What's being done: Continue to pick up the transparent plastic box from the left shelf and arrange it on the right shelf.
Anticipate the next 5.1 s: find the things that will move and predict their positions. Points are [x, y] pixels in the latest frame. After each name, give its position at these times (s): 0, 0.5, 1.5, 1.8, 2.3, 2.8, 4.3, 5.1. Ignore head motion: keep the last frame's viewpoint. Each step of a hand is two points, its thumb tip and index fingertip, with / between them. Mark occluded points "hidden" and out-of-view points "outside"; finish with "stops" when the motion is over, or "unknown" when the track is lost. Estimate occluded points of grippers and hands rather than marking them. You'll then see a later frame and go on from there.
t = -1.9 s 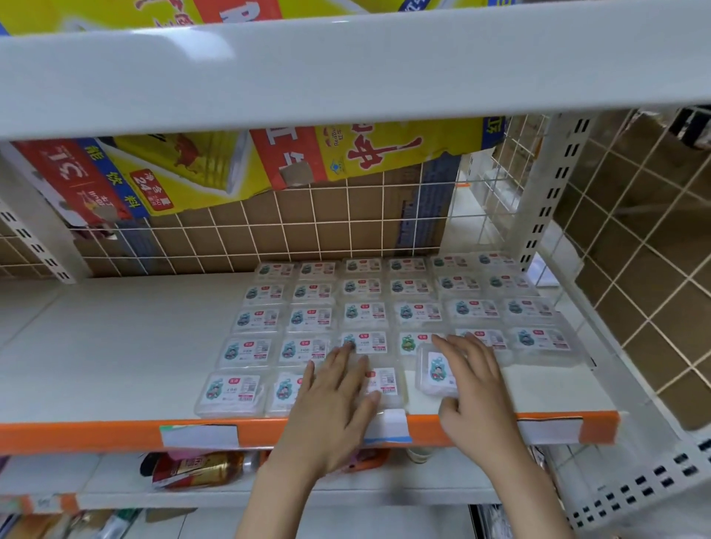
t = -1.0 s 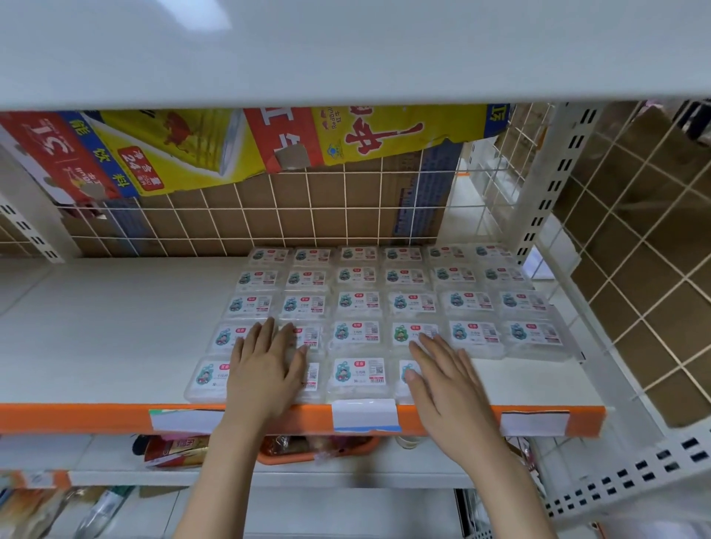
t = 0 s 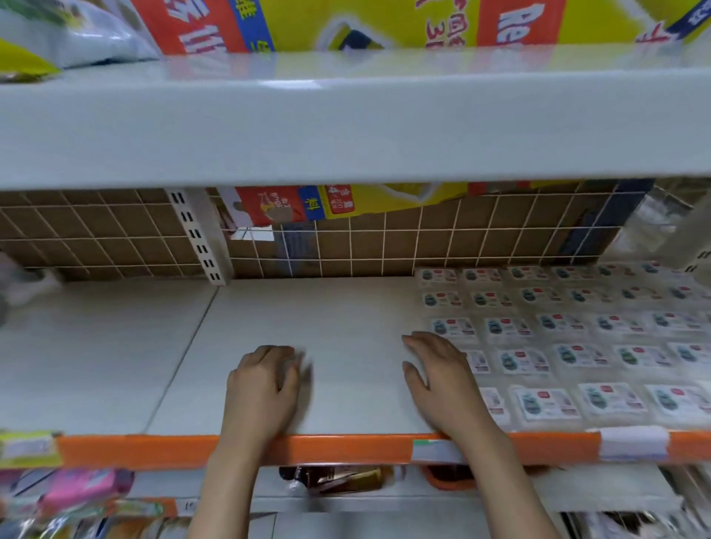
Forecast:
left hand: [294, 361]/[294, 357] [280, 360]/[285, 354] [92, 374]/[104, 379] [73, 373]/[85, 365] outside outside outside outside
right hand: [407, 361]/[403, 336] [370, 346]/[367, 323] [196, 373]/[212, 353] [185, 365]/[195, 345] [97, 365]/[119, 349] outside/[1, 370] outside outside

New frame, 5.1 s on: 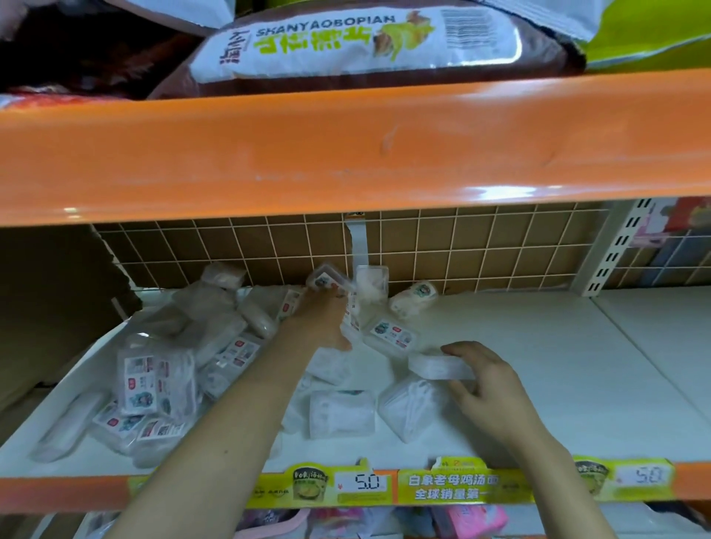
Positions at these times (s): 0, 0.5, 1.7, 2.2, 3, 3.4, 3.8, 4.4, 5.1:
transparent plastic box with label: [440, 367] [422, 369] [671, 376] [678, 373] outside outside outside outside outside
transparent plastic box with label: [349, 313] [350, 329] [557, 372] [559, 370] outside outside outside outside outside
left hand: [354, 345]/[346, 303] [366, 353]/[336, 300] [603, 396]/[526, 339] [611, 393]/[527, 339] outside/[694, 349] outside outside outside outside
right hand: [451, 381]/[440, 352] [434, 387]/[425, 353] [698, 389]/[672, 360] [702, 389]/[680, 355] outside outside outside outside outside

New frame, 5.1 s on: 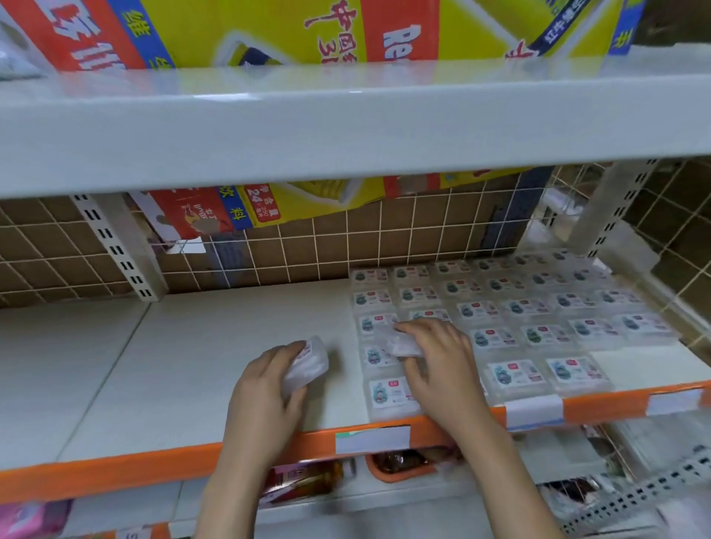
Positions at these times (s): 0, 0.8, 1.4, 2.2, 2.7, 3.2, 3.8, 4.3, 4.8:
transparent plastic box with label: [401, 342] [624, 316] [680, 331] [700, 357] stops
transparent plastic box with label: [304, 365] [509, 339] [533, 356] [542, 341] [575, 344] [644, 348] [637, 355] [645, 362] [628, 361]
left hand: [299, 389]/[302, 350] [512, 358]/[497, 322] [527, 376]/[522, 336] [535, 363]/[533, 323] [606, 353]/[549, 326] [663, 366]/[626, 334] [647, 376]/[616, 344] [652, 368]/[600, 349] [573, 345]/[527, 334]
right hand: [415, 356]/[397, 326] [614, 331]/[592, 303] [675, 351]/[651, 322] [698, 370]/[652, 348] [632, 316]/[618, 307] [635, 319]/[615, 306] [640, 323]/[613, 308] [636, 319]/[616, 301] [609, 317]/[585, 304]

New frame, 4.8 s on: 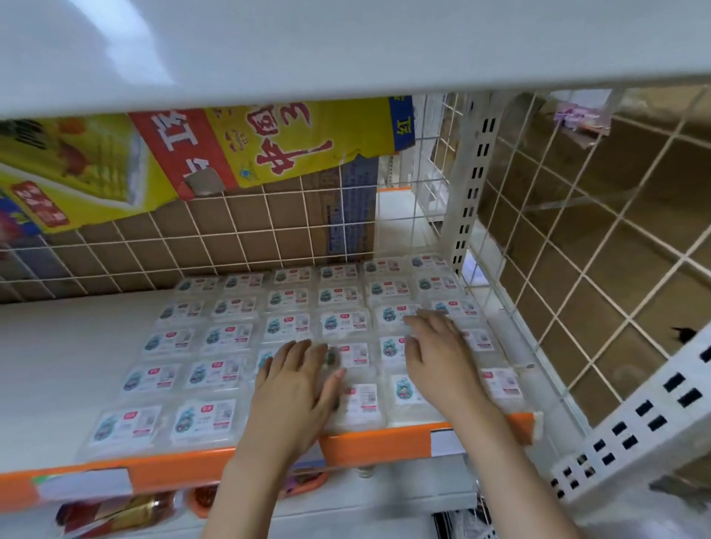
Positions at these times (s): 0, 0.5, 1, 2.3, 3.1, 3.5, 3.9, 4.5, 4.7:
left hand: [334, 371]/[323, 355] [76, 409]/[94, 406] outside/[22, 440] outside outside outside outside outside outside
right hand: [409, 335]/[403, 319] [199, 386]/[206, 363] [120, 413]/[138, 387] outside outside outside outside outside outside

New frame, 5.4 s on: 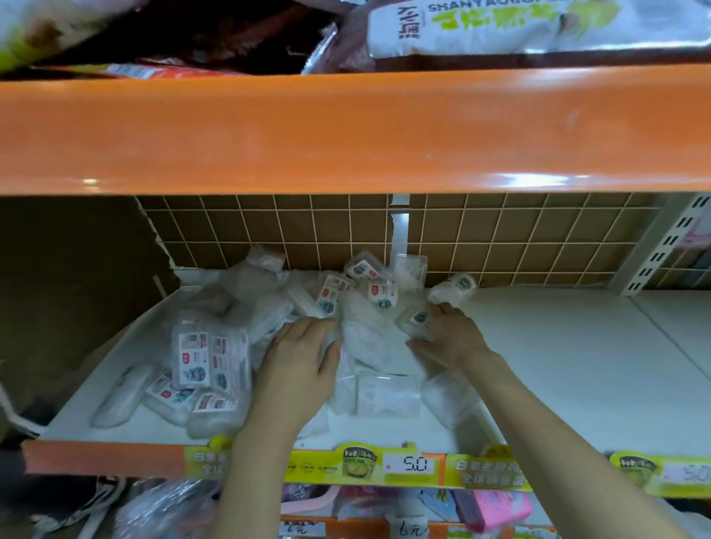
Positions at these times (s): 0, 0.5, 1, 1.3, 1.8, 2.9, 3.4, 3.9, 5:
transparent plastic box with label: [418, 320] [454, 322] [474, 335] [478, 339] [487, 346] [657, 373] [674, 381] outside outside
transparent plastic box with label: [361, 309] [379, 292] [381, 294] [383, 293] [420, 312] [568, 367] [595, 385] [639, 372] outside
left hand: [336, 340]/[333, 330] [385, 293]/[367, 279] [383, 319]/[370, 288] [380, 312]/[382, 280] [406, 313]/[420, 300] [586, 382]/[574, 361] [643, 378]/[587, 356] [693, 376]/[631, 341] outside
right hand: [408, 338]/[425, 305] [440, 340]/[456, 318] [466, 350]/[486, 312] [470, 354]/[489, 318] [474, 364]/[499, 321] [670, 405]/[668, 348] [683, 410]/[683, 352] outside outside

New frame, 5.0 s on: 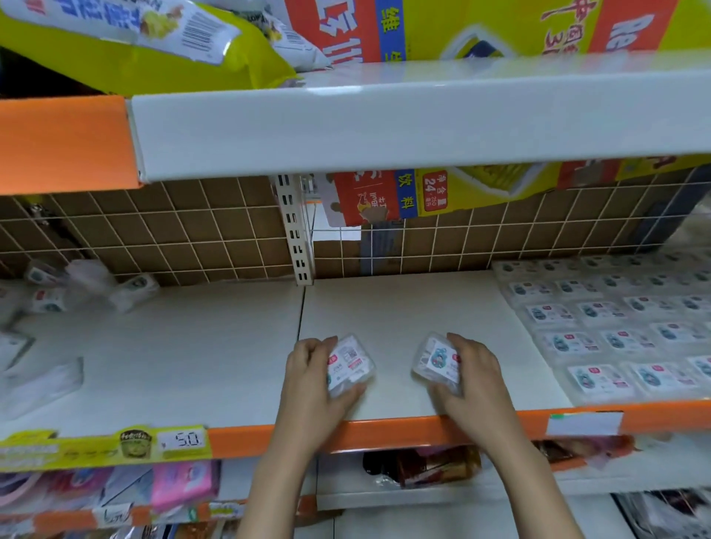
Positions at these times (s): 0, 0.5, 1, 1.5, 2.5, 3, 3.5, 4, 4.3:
transparent plastic box with label: [439, 361] [508, 330] [638, 327] [654, 319] [591, 269] [556, 262] [564, 259] stops
transparent plastic box with label: [348, 365] [398, 342] [530, 345] [533, 271] [517, 262] stops
left hand: [361, 383]/[336, 334] [434, 357]/[387, 317] [562, 357]/[519, 329] [546, 282]/[532, 256] [507, 316]/[473, 302] [502, 318]/[474, 319] [498, 319]/[477, 325] [361, 345]/[357, 348] [301, 362]/[300, 364]
right hand: [437, 382]/[446, 332] [511, 349]/[516, 302] [640, 345]/[638, 298] [647, 338]/[655, 293] [594, 283]/[594, 244] [567, 272]/[554, 241] [553, 295]/[539, 267] [457, 351]/[449, 330] [409, 359]/[410, 337]

